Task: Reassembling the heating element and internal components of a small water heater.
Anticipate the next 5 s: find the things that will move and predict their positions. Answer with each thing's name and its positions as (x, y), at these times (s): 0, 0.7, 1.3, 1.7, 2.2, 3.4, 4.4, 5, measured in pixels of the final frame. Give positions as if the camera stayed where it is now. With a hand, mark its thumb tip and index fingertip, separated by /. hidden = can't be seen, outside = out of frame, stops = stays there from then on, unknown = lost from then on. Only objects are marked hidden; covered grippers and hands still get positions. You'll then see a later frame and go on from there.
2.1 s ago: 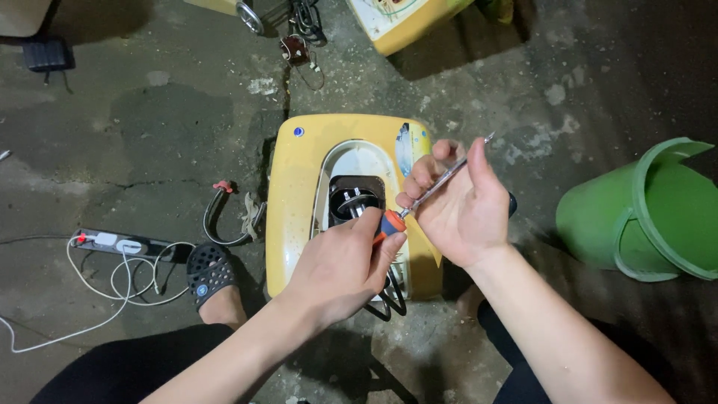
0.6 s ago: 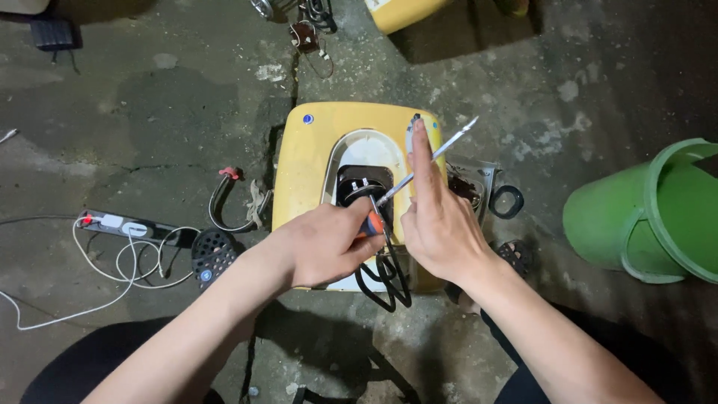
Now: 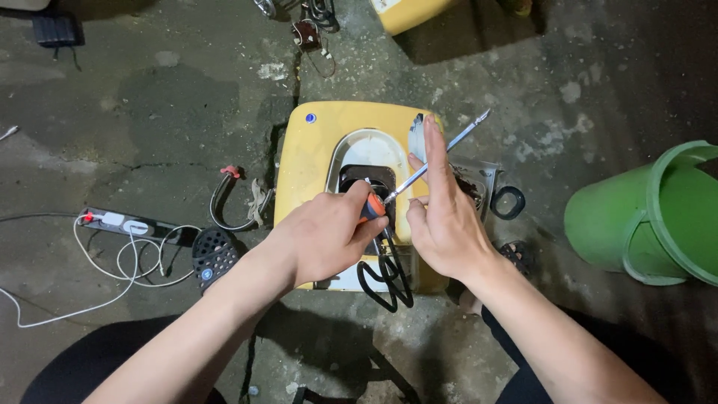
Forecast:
screwdriver with orange and blue handle: (393, 195) (392, 193) (387, 187) (388, 189) (387, 189) (425, 217) (431, 220) (415, 211)
left hand: (374, 222)/(364, 208) (375, 221)/(365, 207) (385, 202)/(384, 184) (379, 205)/(381, 189) (378, 206)/(376, 189) (431, 228)/(423, 223) (440, 229)/(422, 221) (427, 226)/(405, 214)
right hand: (425, 203)/(432, 121) (424, 204)/(432, 122) (406, 182)/(389, 145) (474, 135)/(477, 108) (476, 133)/(471, 132) (492, 135)/(477, 152) (497, 142)/(479, 164) (482, 126)/(460, 156)

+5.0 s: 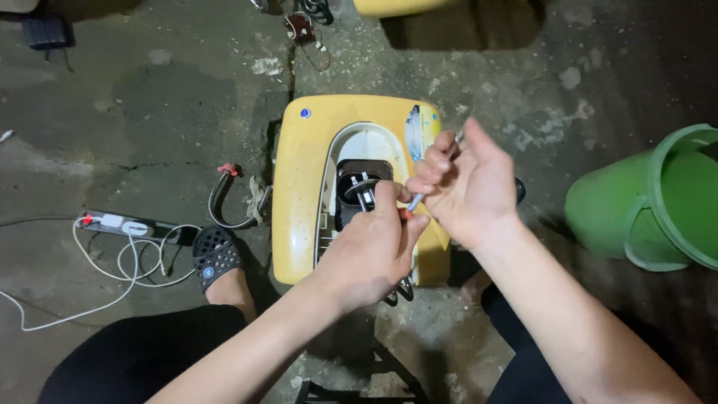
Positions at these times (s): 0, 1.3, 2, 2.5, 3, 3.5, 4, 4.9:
screwdriver with orange and blue handle: (413, 205) (348, 194) (331, 185) (348, 194) (353, 198) (350, 205) (325, 192) (363, 203)
looped metal heating element with oval flange: (367, 202) (381, 227) (397, 209) (409, 192) (414, 188) (411, 192) (417, 203) (418, 186)
left hand: (424, 221)/(403, 209) (347, 210)/(332, 210) (338, 201)/(319, 205) (347, 209)/(332, 208) (344, 214)/(337, 212) (328, 216)/(331, 211) (326, 209)/(312, 207) (366, 214)/(374, 183)
right hand: (480, 116)/(457, 149) (384, 248)/(398, 232) (398, 225)/(400, 204) (414, 210)/(409, 176) (419, 206)/(408, 173) (414, 213)/(408, 175) (416, 217)/(411, 185) (422, 190)/(412, 178)

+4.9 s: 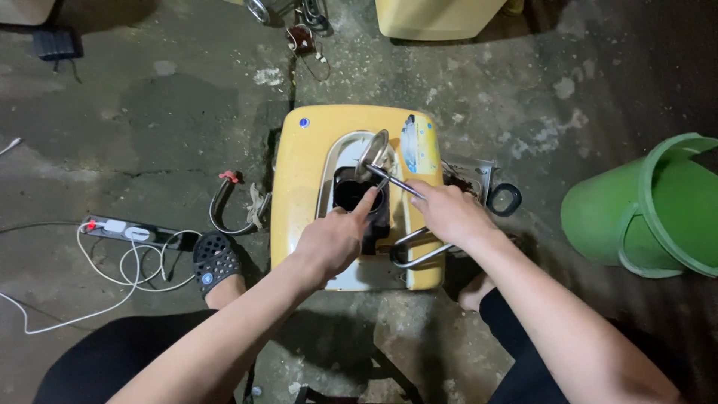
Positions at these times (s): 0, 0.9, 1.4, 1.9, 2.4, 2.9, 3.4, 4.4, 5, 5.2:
screwdriver with orange and blue handle: (359, 211) (372, 223) (363, 220) (355, 216) (338, 204) (359, 212) (345, 214) (321, 191) (339, 206) (346, 211)
looped metal heating element with oval flange: (413, 194) (406, 197) (404, 199) (404, 199) (407, 198) (408, 197) (403, 199) (390, 202) stops
left hand: (363, 222)/(370, 191) (359, 229)/(378, 190) (341, 233)/(361, 192) (343, 228)/(360, 188) (325, 233)/(339, 189) (347, 239)/(357, 198) (345, 243)/(352, 203) (324, 211)/(331, 182) (342, 223)/(351, 195) (343, 228)/(352, 199)
right hand: (417, 198)/(407, 186) (409, 206)/(412, 209) (406, 207)/(414, 212) (406, 205)/(414, 210) (406, 212)/(420, 214) (409, 216)/(415, 204) (407, 219)/(414, 208) (404, 224)/(408, 205) (408, 228)/(409, 207) (409, 228)/(409, 207)

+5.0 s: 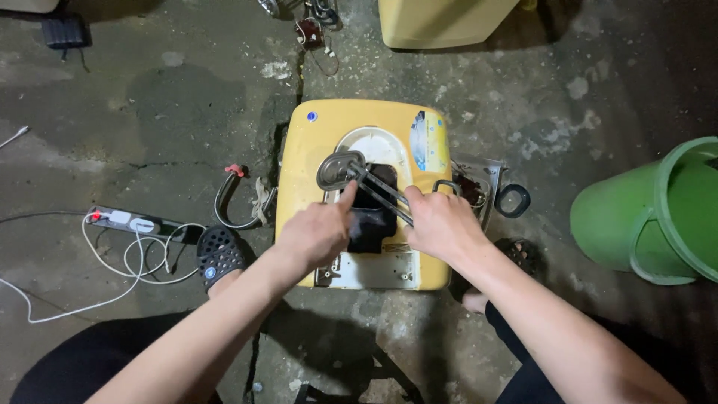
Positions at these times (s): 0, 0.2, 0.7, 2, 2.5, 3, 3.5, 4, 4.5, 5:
screwdriver with orange and blue handle: (346, 202) (352, 207) (365, 218) (350, 185) (348, 204) (366, 216) (345, 210) (330, 172) stops
looped metal heating element with oval flange: (396, 202) (397, 202) (400, 202) (406, 191) (411, 198) (411, 203) (412, 204) (399, 204) (408, 211) (400, 233)
left hand: (348, 219)/(358, 191) (349, 224)/(358, 196) (359, 235)/(366, 203) (356, 202)/(362, 162) (346, 223)/(355, 191) (353, 239)/(363, 202) (342, 227)/(353, 195) (325, 197)/(336, 159) stops
right hand: (414, 226)/(416, 205) (415, 226)/(415, 205) (416, 224)/(419, 204) (409, 209)/(414, 194) (417, 206)/(427, 204) (420, 208)/(426, 209) (418, 212)/(425, 211) (416, 216)/(406, 189) (417, 226)/(416, 199) (417, 269)/(423, 251)

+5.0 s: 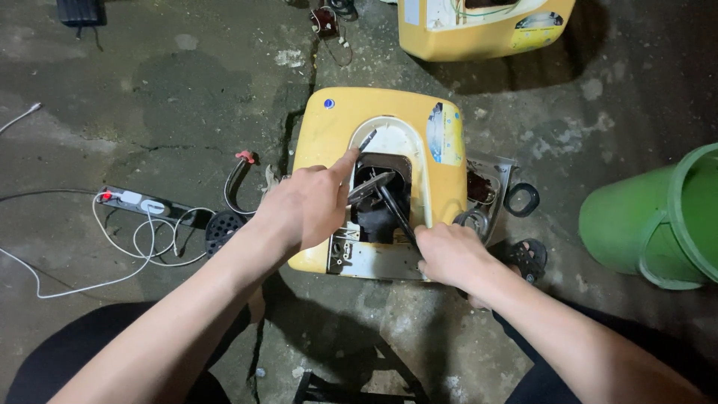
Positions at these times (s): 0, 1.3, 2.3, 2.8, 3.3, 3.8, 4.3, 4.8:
screwdriver with orange and blue handle: (348, 164) (301, 147) (256, 185) (260, 179) (239, 200) stops
looped metal heating element with oval flange: (408, 229) (427, 204) (626, 205) (589, 209) (547, 212) (520, 197) (523, 183) (504, 179)
small grey rag: (273, 177) (273, 177) (273, 177) (273, 177) (288, 182) (333, 91) (369, 100) hidden
left hand: (338, 186)/(350, 154) (310, 166)/(303, 132) (250, 199)/(255, 184) (262, 200)/(258, 185) (274, 220)/(267, 217) (303, 128)/(299, 127) (344, 129)/(336, 122) (387, 149)/(386, 146)
right hand: (424, 265)/(430, 247) (414, 159)/(409, 168) (627, 203)/(643, 163) unknown

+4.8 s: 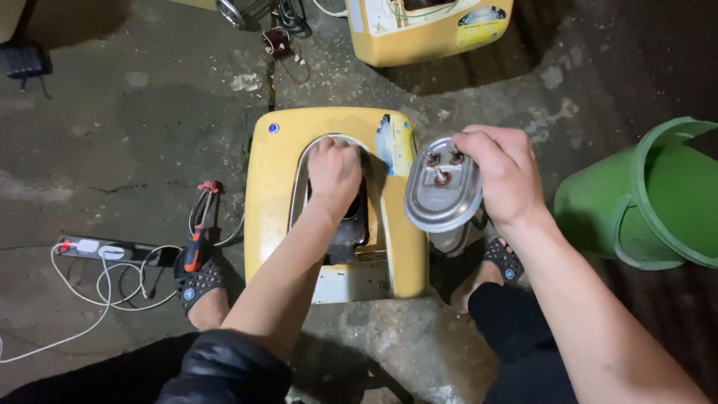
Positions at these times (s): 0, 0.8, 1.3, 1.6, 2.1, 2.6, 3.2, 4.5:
looped metal heating element with oval flange: (449, 189) (457, 207) (480, 252) (486, 243) (479, 241) (460, 291) (466, 271) (485, 270)
small grey rag: hidden hidden hidden hidden (330, 290) (362, 229) (363, 232) hidden
left hand: (350, 161)/(349, 159) (375, 245)/(376, 243) (363, 278)/(363, 278) (347, 284)/(347, 281) (310, 298)/(309, 297) (354, 232)/(352, 236) (348, 249)/(343, 251) (330, 229)/(327, 236)
right hand: (456, 136)/(457, 164) (403, 186)/(409, 198) (403, 247)/(416, 259) (407, 231)/(418, 247) (411, 238)/(417, 250) (395, 313)/(412, 315) (387, 297)/(403, 292) (403, 289)/(420, 276)

